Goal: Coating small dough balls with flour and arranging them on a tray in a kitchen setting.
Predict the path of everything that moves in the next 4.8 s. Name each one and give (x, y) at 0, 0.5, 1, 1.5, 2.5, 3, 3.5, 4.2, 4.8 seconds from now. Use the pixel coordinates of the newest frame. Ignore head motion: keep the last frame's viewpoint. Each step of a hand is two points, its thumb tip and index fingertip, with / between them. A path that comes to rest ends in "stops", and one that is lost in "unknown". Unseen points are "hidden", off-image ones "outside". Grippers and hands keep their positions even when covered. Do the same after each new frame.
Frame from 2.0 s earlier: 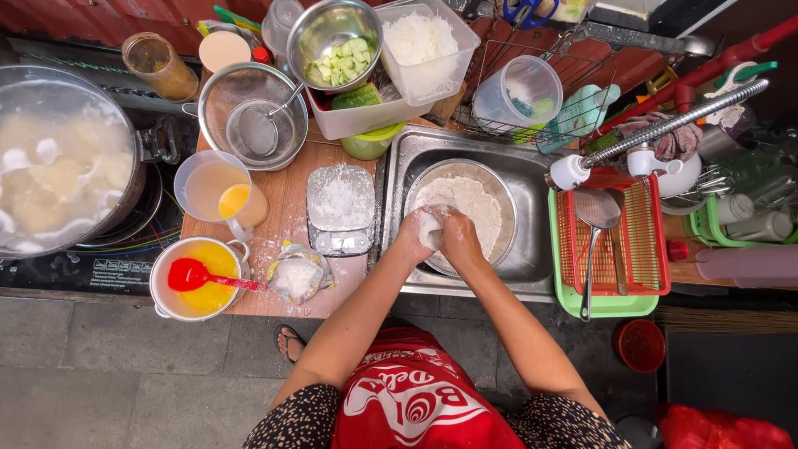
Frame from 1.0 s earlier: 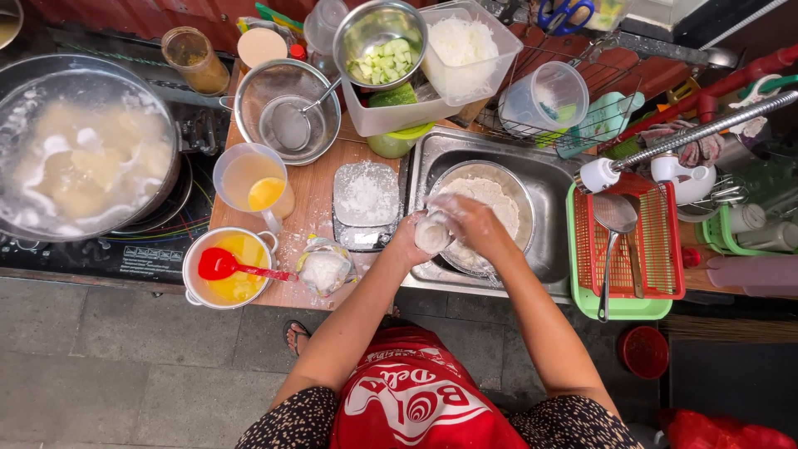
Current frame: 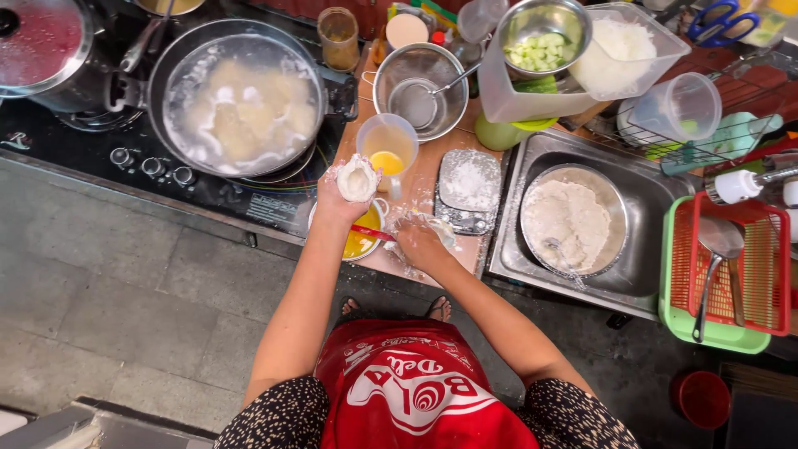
white dough dumpling: (357, 181) (332, 188) (337, 188) (335, 186) (325, 188) (309, 191) (307, 205) (337, 214) (335, 210)
red plastic ladle: (364, 231) (349, 219) (358, 225) (362, 236) (363, 227) (367, 205) (365, 201) (330, 191) (328, 187)
egg yolk: hidden hidden hidden (352, 239) (353, 230) (358, 208) (357, 203) (321, 195) (315, 204)
left hand: (342, 157)/(357, 154) (320, 168)/(333, 161) (324, 168)/(338, 161) (321, 167)/(334, 160) (311, 170)/(324, 163) (295, 174)/(309, 167) (291, 192)/(305, 185) (325, 198)/(339, 191) (325, 196)/(331, 189)
right hand: (401, 242)/(398, 236) (390, 231)/(390, 227) (403, 237)/(401, 236) (400, 237)/(413, 236) (413, 234)/(422, 235) (425, 217)/(425, 213) (424, 208)/(434, 209) (399, 204)/(394, 191) (383, 212)/(390, 202)

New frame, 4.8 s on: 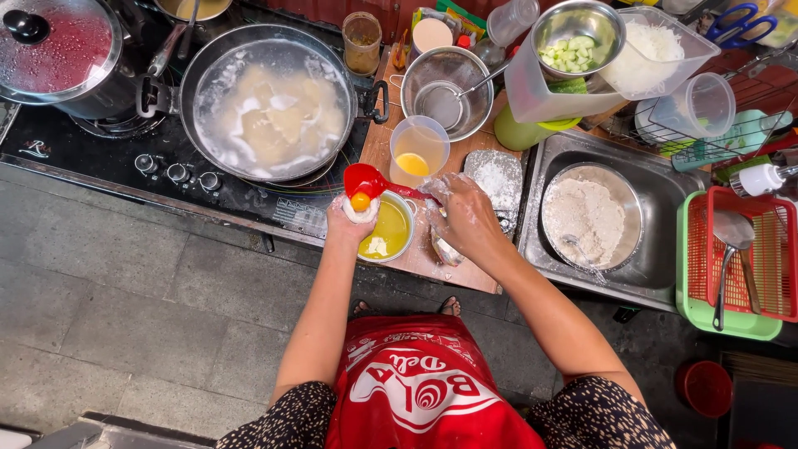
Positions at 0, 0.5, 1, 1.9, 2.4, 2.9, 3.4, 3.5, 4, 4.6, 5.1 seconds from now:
white dough dumpling: (360, 210) (332, 212) (354, 202) (465, 221) (497, 221) (505, 224) (500, 225) (498, 224) (444, 195) (431, 194) (469, 203)
red plastic ladle: (378, 183) (395, 188) (394, 227) (373, 222) stops
egg yolk: (360, 201) (332, 212) (353, 200) (465, 219) (491, 224) (497, 228) (488, 232) (485, 232) (439, 204) (428, 201) (464, 210)
left hand: (352, 196)/(356, 189) (317, 202)/(332, 194) (339, 187)/(355, 181) (464, 199)/(470, 202) (491, 203)/(501, 205) (503, 204)/(514, 207) (488, 206)/(503, 210) (485, 206)/(500, 208) (438, 178)/(451, 177) (425, 174)/(440, 173) (464, 185)/(478, 187)
right hand: (428, 208)/(433, 197) (448, 207)/(445, 198) (426, 239)/(435, 232) (491, 230)/(473, 193) (514, 226)/(497, 199) (521, 226)/(506, 202) (523, 231)/(506, 199) (528, 227)/(513, 187) (449, 251)/(450, 250) (441, 239)/(442, 237) (514, 200)/(509, 181)

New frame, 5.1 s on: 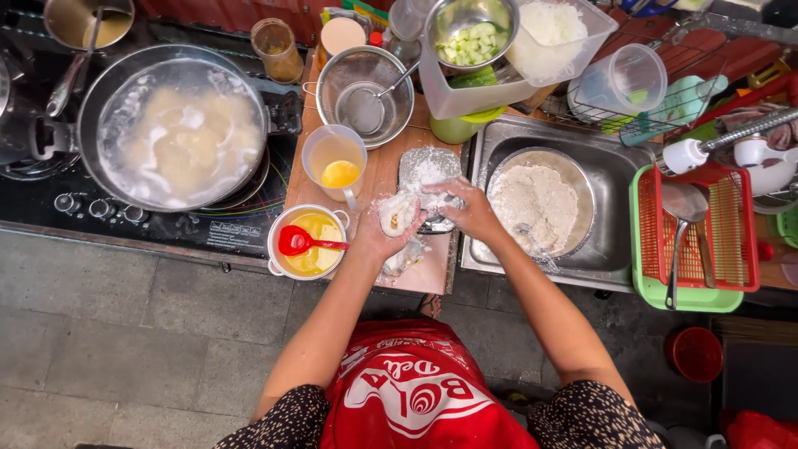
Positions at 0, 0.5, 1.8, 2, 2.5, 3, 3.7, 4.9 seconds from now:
white dough dumpling: (398, 213) (433, 219) (433, 221) (435, 221) (437, 222) (437, 222) (435, 220) (313, 221)
left hand: (390, 195)/(405, 195) (427, 197)/(439, 202) (431, 195)/(440, 204) (429, 195)/(446, 201) (432, 198)/(451, 199) (431, 201)/(453, 202) (429, 198)/(446, 201) (301, 199)/(317, 196)
right hand: (434, 209)/(428, 190) (451, 225)/(421, 206) (443, 225)/(435, 214) (443, 228)/(436, 205) (456, 221)/(448, 202) (458, 218)/(452, 201) (448, 229)/(439, 209) (436, 210)/(432, 189)

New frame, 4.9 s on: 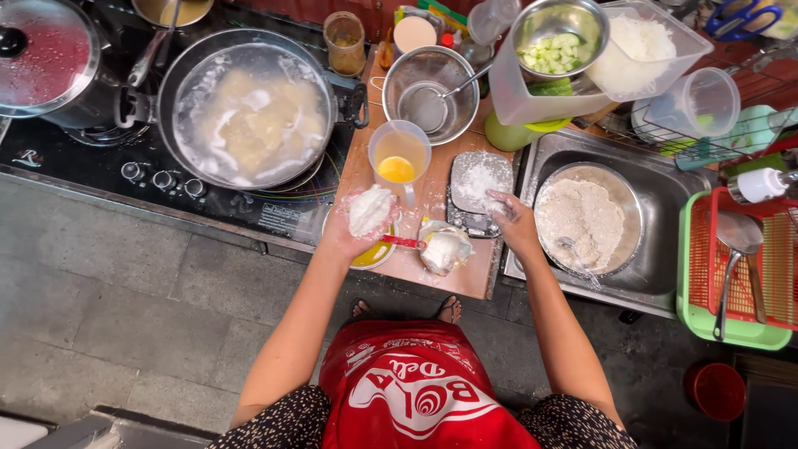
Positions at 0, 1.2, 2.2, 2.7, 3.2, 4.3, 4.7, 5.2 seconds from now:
white dough dumpling: (369, 212) (252, 158) (269, 163) stops
small plastic bag of flour: (444, 248) (444, 248) (444, 248) (444, 248) (444, 248) (461, 250) (455, 249) (476, 240)
left hand: (362, 190)/(378, 189) (237, 135)/(244, 134) (346, 164)/(345, 146) (436, 198)/(437, 186) (472, 218)/(471, 210) (428, 242)/(421, 218) (429, 246)/(420, 216) (454, 227)/(437, 202)
right hand: (491, 214)/(489, 193) (495, 215)/(495, 201) (505, 226)/(507, 215) (580, 240)/(585, 227) (577, 258)/(583, 247) (473, 250)/(467, 240) (456, 258)/(462, 246) (478, 242)/(480, 235)

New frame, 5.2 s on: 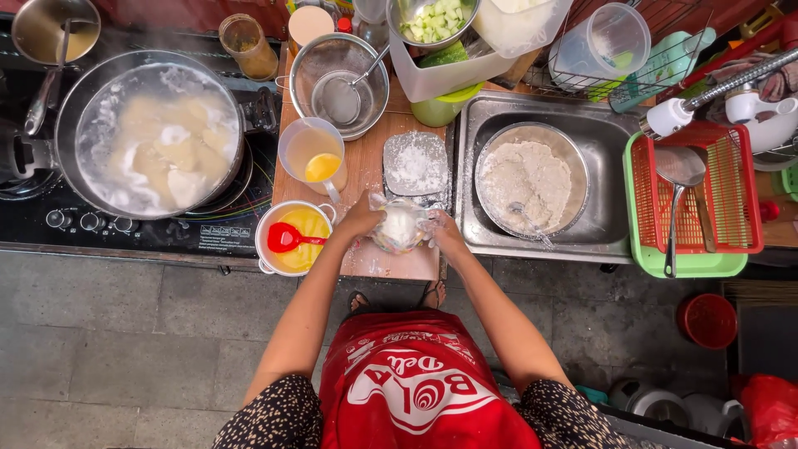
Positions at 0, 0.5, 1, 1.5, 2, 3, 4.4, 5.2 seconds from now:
small plastic bag of flour: (399, 226) (391, 231) (372, 239) (371, 236) stops
small metal spoon: (529, 220) (529, 220) (529, 220) (516, 212) (521, 212) (499, 176) (494, 196) (449, 165)
left hand: (386, 215)/(369, 192) (376, 209)/(361, 189) (362, 228)/(354, 203) (352, 224)/(354, 207) (404, 184)/(399, 170) (408, 186)/(395, 177) (407, 191)/(397, 182) (402, 191)/(406, 167)
right hand: (419, 224)/(422, 216) (390, 240)/(403, 223) (408, 232)/(408, 225) (505, 218)/(515, 210) (534, 224)/(537, 224) (511, 188)/(509, 175) (494, 202)/(500, 199) (468, 175)/(469, 166)

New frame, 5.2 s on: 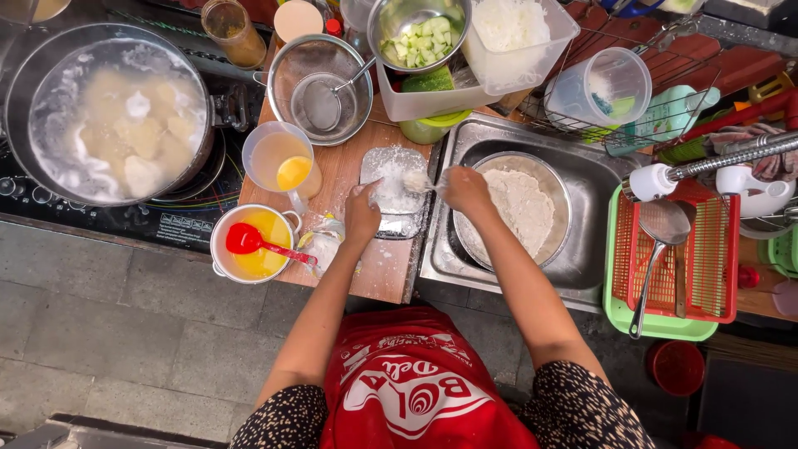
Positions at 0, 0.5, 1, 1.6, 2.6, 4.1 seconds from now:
small metal spoon: (424, 185) (401, 181) (408, 183) (415, 185) stops
small lump of dough: (414, 181) (393, 178) (382, 178) (386, 174) (390, 179) (396, 177)
left hand: (372, 204)/(379, 180) (383, 217)/(407, 189) (373, 210)/(393, 182) (378, 208)/(402, 173) (386, 216)/(406, 183) (389, 209)/(413, 179)
right hand: (443, 197)/(446, 188) (417, 179)/(422, 178) (430, 180)/(431, 182) (425, 187)/(431, 190) (424, 197)/(430, 195) (428, 201)/(434, 196)

